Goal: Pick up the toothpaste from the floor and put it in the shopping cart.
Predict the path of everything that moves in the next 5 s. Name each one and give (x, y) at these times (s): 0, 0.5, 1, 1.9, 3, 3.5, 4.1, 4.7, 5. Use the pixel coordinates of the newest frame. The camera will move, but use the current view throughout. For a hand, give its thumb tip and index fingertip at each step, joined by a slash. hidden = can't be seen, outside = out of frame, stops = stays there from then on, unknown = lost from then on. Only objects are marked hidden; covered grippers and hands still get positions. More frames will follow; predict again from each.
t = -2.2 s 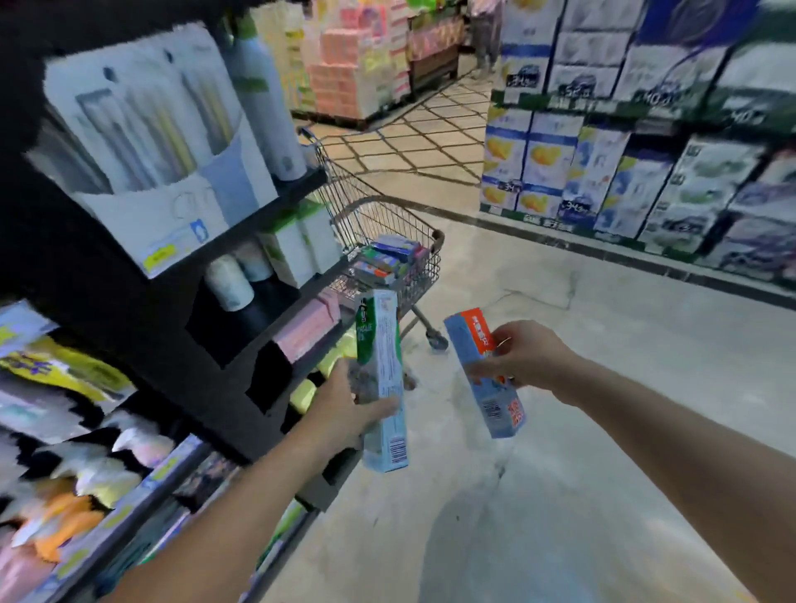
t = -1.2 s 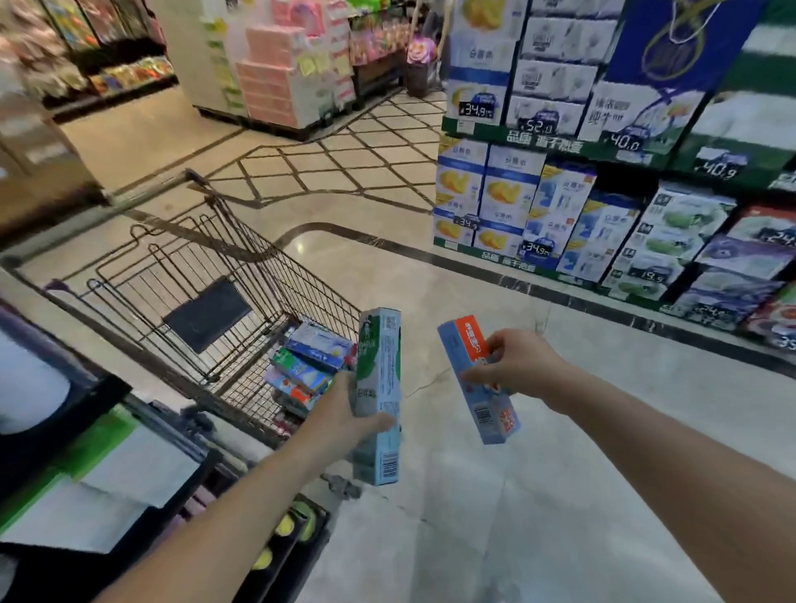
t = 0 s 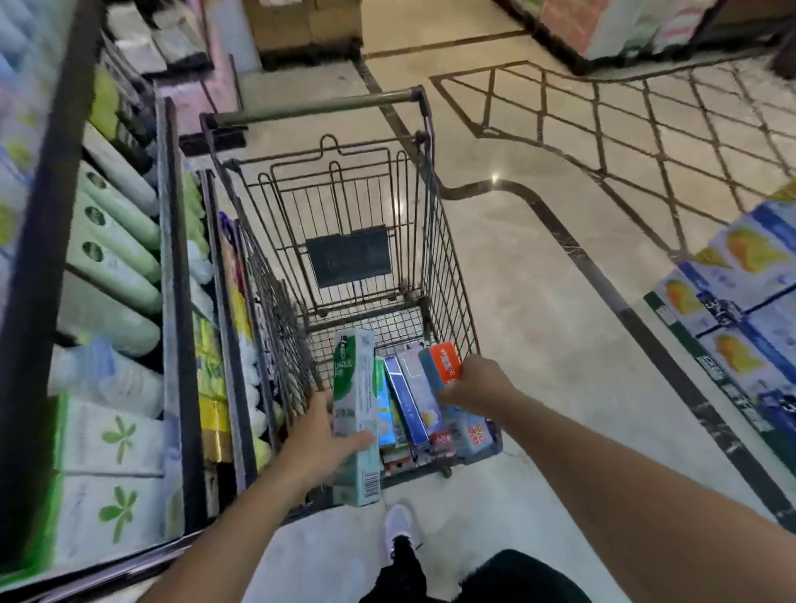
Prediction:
pale blue and green Darlie toothpaste box: (356, 416) (361, 408) (382, 386) (389, 396) (389, 396) hidden hidden hidden hidden
blue and orange toothpaste box: (456, 400) (429, 386) (425, 380) (429, 389) (429, 389) hidden hidden hidden hidden
left hand: (373, 436)/(343, 399) (380, 423)/(351, 405) (402, 399)/(363, 380) (372, 342)/(341, 299) outside unknown
right hand: (441, 398)/(455, 387) (411, 384)/(427, 378) (429, 365)/(449, 365) (442, 337)/(458, 321) outside unknown

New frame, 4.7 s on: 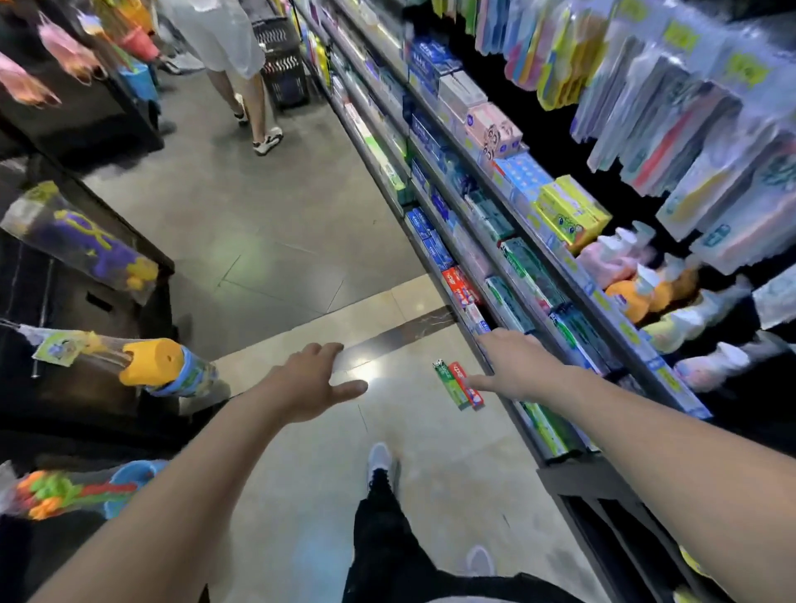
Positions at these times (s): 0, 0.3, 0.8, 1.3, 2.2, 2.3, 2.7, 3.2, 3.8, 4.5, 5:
bright green Darlie toothpaste box: (450, 384) (450, 384) (450, 384) (450, 384) (450, 384) (450, 384) (451, 385) (438, 370) (412, 323) (406, 187) (509, 202)
red toothpaste box: (466, 385) (466, 385) (466, 385) (466, 385) (466, 380) (470, 383) (485, 405) (481, 399) (463, 354) (489, 240) (589, 285)
left hand: (365, 384)/(339, 346) (378, 320)/(366, 292) (424, 339)/(418, 319) (434, 366)/(434, 349) (434, 371)/(436, 354) (436, 373)/(439, 356) (440, 390)/(458, 380) (431, 375)/(433, 369) (418, 333)/(415, 327) (415, 209)/(414, 192) (519, 224)/(507, 211)
right hand: (460, 379)/(481, 346) (444, 332)/(469, 317) (459, 342)/(476, 340) (466, 381)/(475, 376) (464, 388)/(472, 380) (466, 389)/(476, 386) (478, 409)/(490, 407) (473, 402)/(487, 399) (459, 365)/(468, 358) (472, 260)/(491, 248) (553, 302)/(579, 290)

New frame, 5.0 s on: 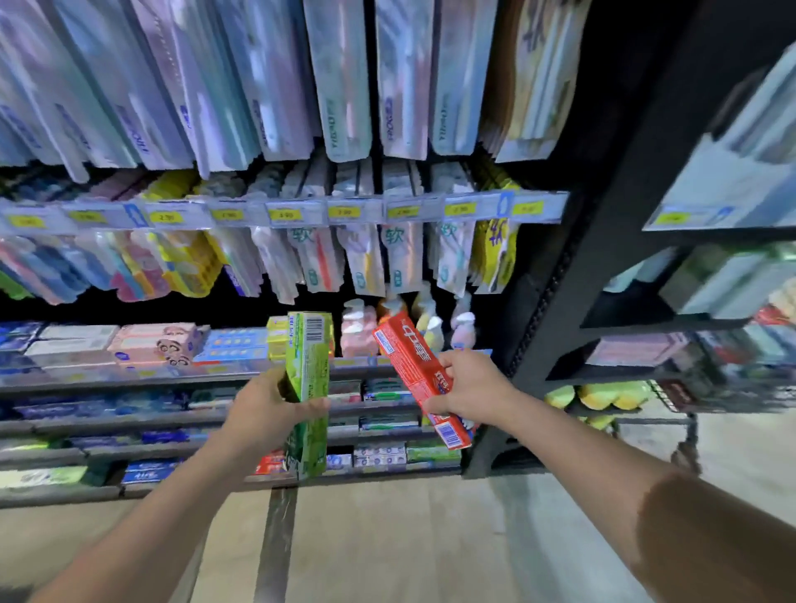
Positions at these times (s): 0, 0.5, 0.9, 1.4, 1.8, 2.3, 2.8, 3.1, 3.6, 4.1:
bright green Darlie toothpaste box: (308, 393) (578, 354) outside outside outside outside outside outside (782, 310) (762, 316)
red toothpaste box: (424, 379) (718, 386) outside outside outside outside outside (794, 322) (787, 324) (780, 324)
left hand: (338, 398)/(305, 396) (611, 368)/(564, 355) outside outside outside outside outside/(772, 296) outside/(769, 311) outside/(765, 317) (773, 322)/(753, 321)
right hand: (422, 412)/(424, 388) (702, 411)/(720, 405) outside outside outside outside outside (793, 328)/(794, 325) (777, 328)/(788, 321) (787, 321)/(795, 317)

